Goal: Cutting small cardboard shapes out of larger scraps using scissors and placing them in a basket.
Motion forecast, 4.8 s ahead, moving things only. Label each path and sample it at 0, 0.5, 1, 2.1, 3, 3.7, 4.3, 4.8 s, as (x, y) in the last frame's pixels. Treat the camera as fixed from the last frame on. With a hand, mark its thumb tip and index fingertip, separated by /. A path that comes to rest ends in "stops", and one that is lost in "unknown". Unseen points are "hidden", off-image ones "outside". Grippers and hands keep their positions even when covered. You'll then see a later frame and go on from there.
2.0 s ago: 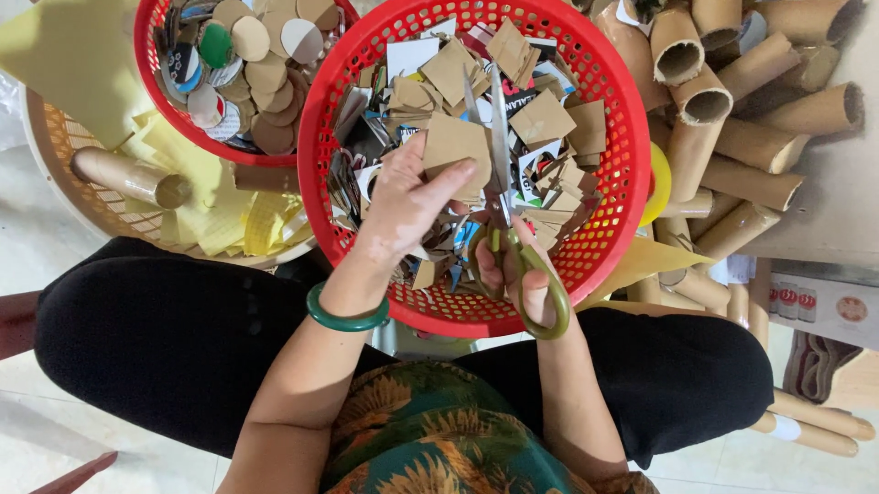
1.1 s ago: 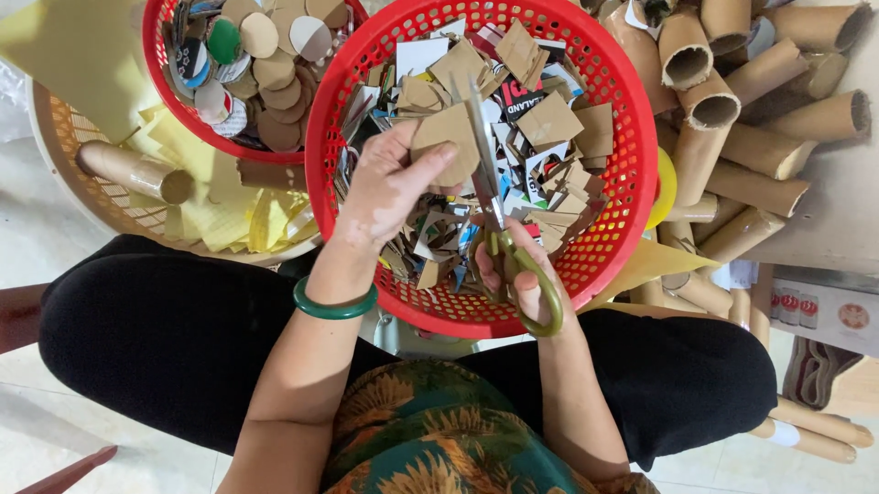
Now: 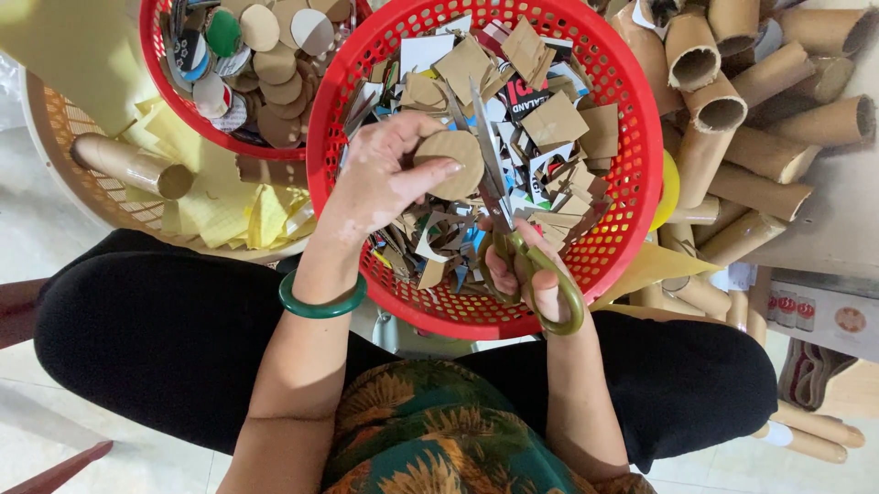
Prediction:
olive-handled scissors: (503, 217) (502, 216) (498, 214) (533, 198) (545, 187) (512, 211) (523, 213) (523, 215)
brown cardboard piece: (449, 165) (453, 174) (452, 169) (392, 71) (265, 42) stops
tan cardboard piece with black-and-white back: hidden hidden hidden hidden (482, 127) (447, 135) (491, 148) (478, 152)
left hand: (452, 167)/(451, 143) (459, 176)/(455, 146) (432, 156)/(441, 132) (374, 104)/(370, 96) (486, 158)/(478, 102) (444, 140)/(448, 125) (473, 179)/(499, 139) (487, 174)/(484, 153)
right hand: (558, 282)/(483, 222) (565, 283)/(478, 225) (545, 286)/(481, 210) (571, 248)/(511, 202) (567, 229)/(521, 193) (542, 276)/(494, 196) (570, 281)/(500, 200) (559, 288)/(499, 206)

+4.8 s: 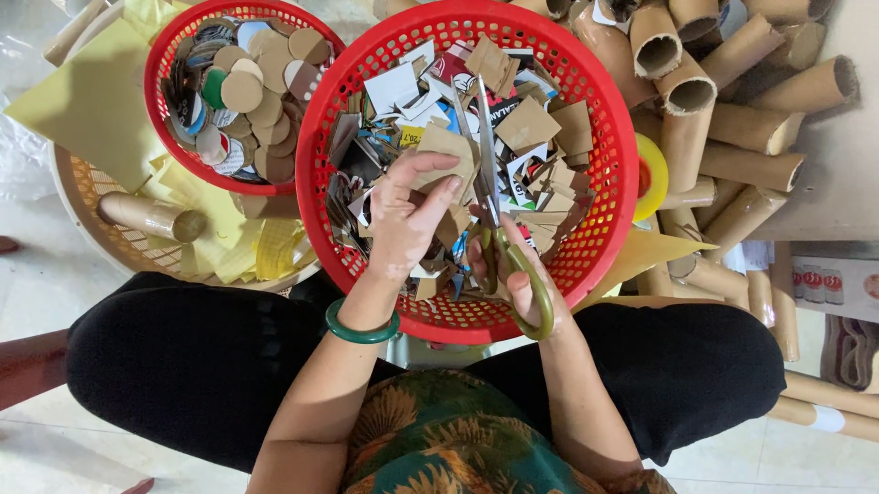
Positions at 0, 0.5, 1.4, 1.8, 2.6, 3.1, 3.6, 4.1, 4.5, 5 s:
olive-handled scissors: (492, 217) (491, 214) (480, 222) (487, 214) (478, 228) (471, 228) stops
tan cardboard piece with black-and-white back: (444, 163) (442, 170) (428, 160) (444, 169) (420, 176) (418, 177) (434, 173) (413, 173) (423, 176) (431, 190)
left hand: (456, 183)/(450, 164) (446, 187)/(433, 141) (419, 174)/(403, 124) (434, 177)/(419, 144) (414, 169)/(399, 142) (411, 166)/(393, 139) (438, 177)/(432, 160) (422, 176)/(422, 157) (430, 177)/(438, 165) (440, 192)/(443, 180)
right hand: (525, 281)/(474, 212) (538, 286)/(471, 211) (518, 291)/(465, 226) (536, 283)/(466, 216) (525, 293)/(464, 232) (516, 290)/(456, 233) (511, 283)/(460, 215) (503, 285)/(455, 234) (517, 284)/(454, 224) (518, 291)/(456, 221)

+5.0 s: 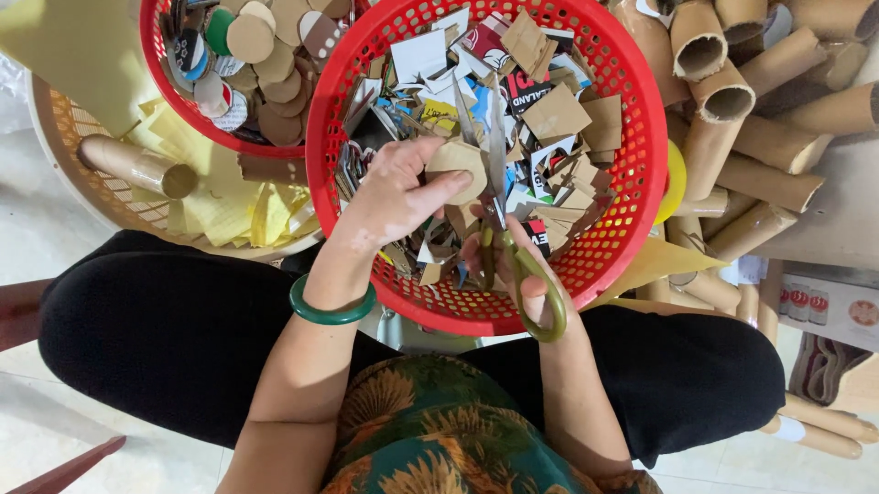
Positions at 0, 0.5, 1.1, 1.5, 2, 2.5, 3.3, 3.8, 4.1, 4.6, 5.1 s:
olive-handled scissors: (496, 211) (499, 209) (499, 210) (545, 187) (564, 184) (512, 200) (495, 215) (497, 212) (501, 208) (485, 226) (484, 222)
tan cardboard piece with black-and-white back: (455, 172) (452, 146) (446, 151) (389, 107) hidden hidden hidden hidden hidden hidden hidden
creased brown cardboard piece: hidden hidden hidden hidden (443, 140) (459, 148) (443, 168) (437, 149) (440, 164) (430, 179) (428, 165)
left hand: (465, 175)/(468, 162) (436, 144)/(442, 132) (428, 138)/(433, 128) (358, 101)/(356, 84) (474, 204)/(465, 153) (450, 143)/(449, 125) (451, 168)/(452, 148) (450, 147)/(441, 127) (447, 152)/(443, 132) (442, 176)/(436, 162) (440, 164)/(436, 146)
right hand: (546, 288)/(476, 207) (543, 274)/(481, 215) (529, 270)/(482, 216) (580, 229)/(516, 192) (588, 216)/(540, 182) (537, 259)/(493, 190) (532, 283)/(489, 205) (525, 271)/(473, 221) (542, 276)/(478, 198) (539, 294)/(464, 218) (516, 283)/(466, 220)

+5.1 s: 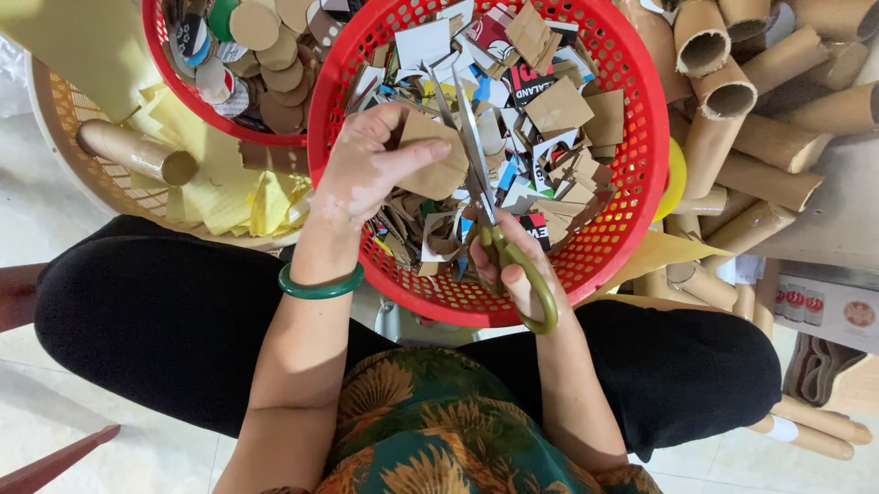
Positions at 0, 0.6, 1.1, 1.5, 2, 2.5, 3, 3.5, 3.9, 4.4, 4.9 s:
olive-handled scissors: (488, 214) (488, 210) (507, 198) (506, 197) (500, 194) (506, 179) (509, 178) (514, 169) (514, 175) (512, 174) (504, 172)
creased brown cardboard piece: (431, 155) (431, 150) (468, 142) (456, 131) (449, 141) (463, 138) (461, 111) (474, 123) (467, 111) (468, 121) (466, 133)
left hand: (444, 154)/(441, 135) (444, 138)/(439, 136) (479, 151)/(477, 130) (466, 136)/(469, 117) (461, 149)/(466, 141) (473, 151)/(469, 140) (464, 126)/(473, 113) (487, 138)/(493, 143) (465, 119)/(476, 110) (465, 128)/(473, 118) (457, 128)/(464, 112)
right hand: (519, 277)/(468, 212) (530, 276)/(467, 214) (554, 261)/(483, 188) (539, 258)/(484, 198) (552, 261)/(473, 197) (555, 238)/(481, 181) (547, 231)/(483, 184) (560, 237)/(483, 175) (554, 234)/(485, 183) (561, 228)/(482, 184) (563, 230)/(472, 175)

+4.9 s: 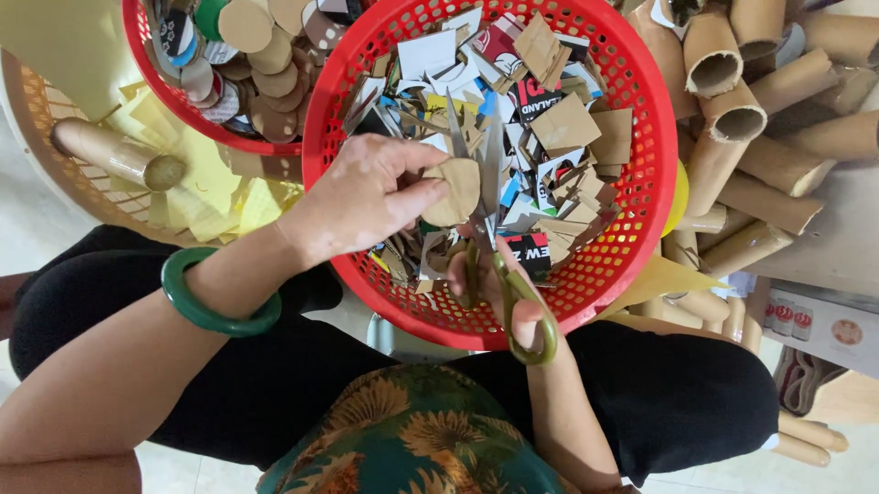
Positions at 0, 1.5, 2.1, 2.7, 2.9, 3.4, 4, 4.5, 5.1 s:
olive-handled scissors: (489, 235) (482, 231) (495, 218) (510, 218) (505, 223) (498, 219) (498, 228) stops
creased brown cardboard piece: (450, 191) (412, 164) (283, 14) stops
white cardboard piece: (427, 56) (427, 56) (427, 56) (450, 107) (461, 137) (455, 151) (442, 165) (443, 174) (442, 167)
left hand: (442, 187)/(450, 167) (411, 141)/(404, 139) (403, 76)/(406, 18) (436, 100)/(440, 87) (458, 157)/(453, 123) (459, 163)/(457, 129) (444, 165)/(445, 142) (447, 167)/(446, 151) (448, 155)/(431, 115)
right hand: (546, 311)/(457, 227) (503, 283)/(463, 246) (501, 252)/(475, 226) (531, 272)/(489, 213) (543, 291)/(484, 206) (521, 290)/(472, 226) (539, 308)/(474, 233) (540, 312)/(468, 230) (542, 302)/(470, 232)

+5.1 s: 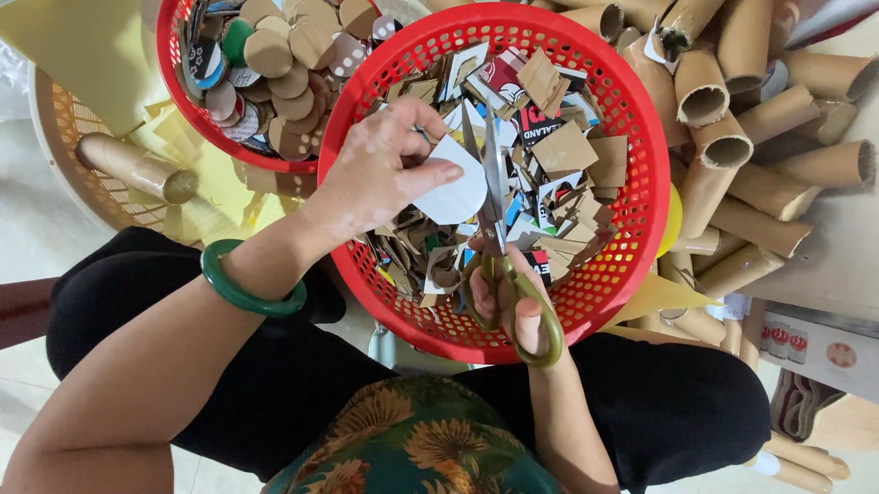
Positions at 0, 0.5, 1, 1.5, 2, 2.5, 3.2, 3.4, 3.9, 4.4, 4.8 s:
white cardboard piece: (448, 182) (431, 177) (440, 184) (448, 177) (444, 184) (437, 185) (431, 182) (448, 203) (429, 179) (456, 188) (449, 180)
left hand: (453, 172)/(438, 135) (443, 166)/(449, 138) (455, 173)/(430, 127) (458, 183)/(465, 158) (454, 193)/(462, 175) (446, 194)/(452, 176) (436, 184)/(439, 164) (446, 208)/(443, 173) (435, 170)/(433, 161) (457, 202)/(462, 201) (437, 184)/(444, 182)
right hand: (539, 307)/(472, 245) (532, 306)/(467, 247) (531, 317)/(461, 232) (510, 311)/(465, 234) (540, 318)/(465, 244) (539, 314)/(462, 249) (531, 314)/(461, 251) (532, 324)/(458, 236) (524, 310)/(459, 249) (544, 309)/(469, 237) (546, 311)/(468, 245)

